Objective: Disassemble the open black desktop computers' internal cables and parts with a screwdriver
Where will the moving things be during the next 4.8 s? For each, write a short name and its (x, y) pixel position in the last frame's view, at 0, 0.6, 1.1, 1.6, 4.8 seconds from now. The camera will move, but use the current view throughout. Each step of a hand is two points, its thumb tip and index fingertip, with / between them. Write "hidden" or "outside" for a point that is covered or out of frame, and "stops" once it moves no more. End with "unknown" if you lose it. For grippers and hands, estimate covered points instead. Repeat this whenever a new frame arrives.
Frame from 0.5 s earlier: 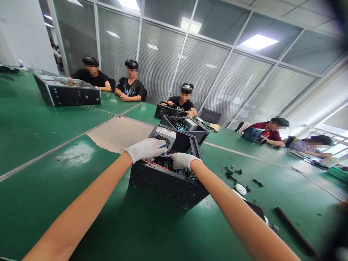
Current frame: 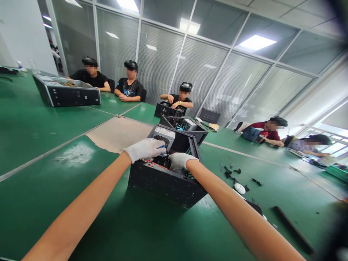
black computer case with grey power supply: (167, 170) (167, 170) (166, 170) (169, 173) outside
blue-handled screwdriver: (162, 146) (163, 141) (163, 143) (173, 144) hidden
left hand: (158, 151)/(161, 152) (161, 148)/(164, 146) (162, 151)/(165, 144) (167, 148)/(167, 147) (94, 162)/(98, 160)
right hand: (172, 169)/(169, 162) (170, 148)/(172, 145) (168, 158)/(166, 150) (167, 153)/(168, 145) (112, 137)/(117, 139)

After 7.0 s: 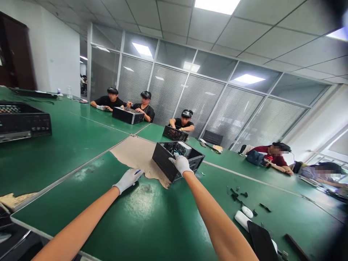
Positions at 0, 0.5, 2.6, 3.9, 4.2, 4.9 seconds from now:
black computer case with blue fan: (178, 160) (177, 159) (171, 185) (177, 183) stops
blue-handled screwdriver: (138, 172) (137, 173) hidden (171, 165) (172, 160) (168, 159)
left hand: (136, 176)/(142, 173) (134, 176)/(141, 172) (166, 178)/(161, 174) (168, 168)/(175, 169) (172, 165)/(176, 163) (169, 162)/(169, 158)
right hand: (170, 158)/(174, 155) (172, 159)/(176, 156) (176, 198)/(181, 195) unknown

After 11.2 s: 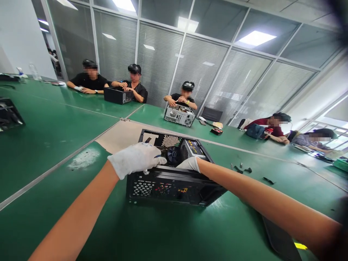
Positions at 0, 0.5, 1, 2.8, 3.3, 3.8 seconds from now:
black computer case with perforated panels: (174, 170) (176, 169) (176, 170) (62, 127) (45, 121) (45, 121)
left hand: (152, 162)/(160, 162) (162, 155)/(166, 146) (162, 156)/(165, 147) unknown
right hand: (171, 178)/(171, 173) (164, 164)/(164, 159) (164, 162)/(160, 158) (79, 156)/(88, 147) unknown

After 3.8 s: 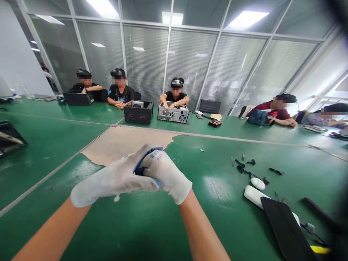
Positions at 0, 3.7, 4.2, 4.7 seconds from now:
silver computer case: (173, 114) (173, 114) (173, 114) (174, 144)

